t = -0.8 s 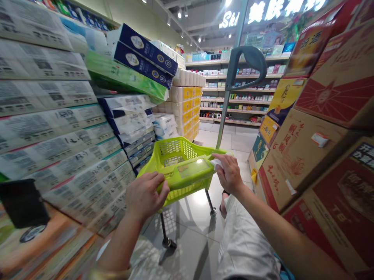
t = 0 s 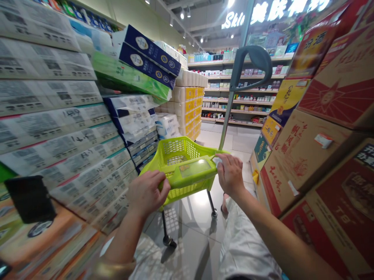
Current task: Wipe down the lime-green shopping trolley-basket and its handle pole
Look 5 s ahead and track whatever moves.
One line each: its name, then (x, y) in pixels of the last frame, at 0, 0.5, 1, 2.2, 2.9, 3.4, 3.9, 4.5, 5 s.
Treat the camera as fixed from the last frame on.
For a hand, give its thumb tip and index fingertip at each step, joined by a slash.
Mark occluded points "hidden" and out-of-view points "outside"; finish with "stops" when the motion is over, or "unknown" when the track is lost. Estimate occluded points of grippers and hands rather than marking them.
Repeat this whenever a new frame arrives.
lime-green shopping trolley with pole: (183, 167) (183, 167) (182, 168) (180, 164) (174, 170) (168, 168) (157, 176) (150, 181) (148, 186)
white wipe: (217, 161) (221, 160) (222, 164) (219, 169) (203, 187) (204, 189) (194, 170) (187, 165) (184, 151)
left hand: (165, 179)/(162, 187) (165, 179)/(161, 187) (161, 179)/(158, 189) (186, 187)/(191, 170) (144, 180)/(154, 180) (186, 178)/(190, 161) (180, 180)/(180, 156) (176, 179)/(171, 150) (175, 176)/(167, 142)
right hand: (219, 164)/(214, 156) (223, 164)/(218, 157) (223, 165)/(217, 161) (221, 171)/(216, 164) (206, 190)/(198, 184) (205, 191)/(201, 183) (193, 159)/(188, 153) (184, 161)/(187, 147) (192, 129)/(191, 123)

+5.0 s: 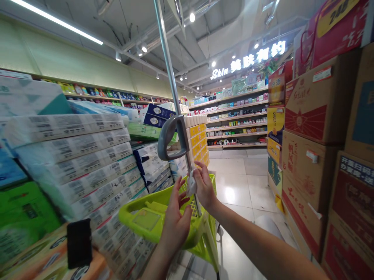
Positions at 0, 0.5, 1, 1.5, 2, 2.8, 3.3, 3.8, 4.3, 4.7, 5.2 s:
lime-green shopping trolley with pole: (171, 212) (177, 215) (171, 222) (174, 219) (175, 217) (180, 216) (175, 206) (178, 206) (189, 202) (197, 203) (193, 203)
white wipe: (191, 184) (183, 122) (158, 146) (193, 121) (193, 153) (203, 196) (200, 214) (206, 208) (200, 210) (194, 215) (187, 220)
left hand: (187, 203)/(180, 178) (181, 163)/(174, 139) (173, 172)/(174, 146) (178, 158)/(171, 138) (177, 154)/(173, 139) (175, 186)/(168, 167) (186, 229)/(189, 220) (187, 235)/(191, 234) (170, 222)/(174, 234) (164, 213)/(169, 227) (181, 225)/(179, 217)
right hand: (194, 168)/(194, 163) (182, 105)/(181, 102) (166, 161)/(145, 142) (194, 123)/(195, 108) (186, 135)/(179, 142) (203, 196)/(204, 194) (203, 216)/(200, 211) (207, 208)/(202, 205) (203, 212)/(197, 211) (196, 219)/(188, 213) (190, 227)/(184, 209)

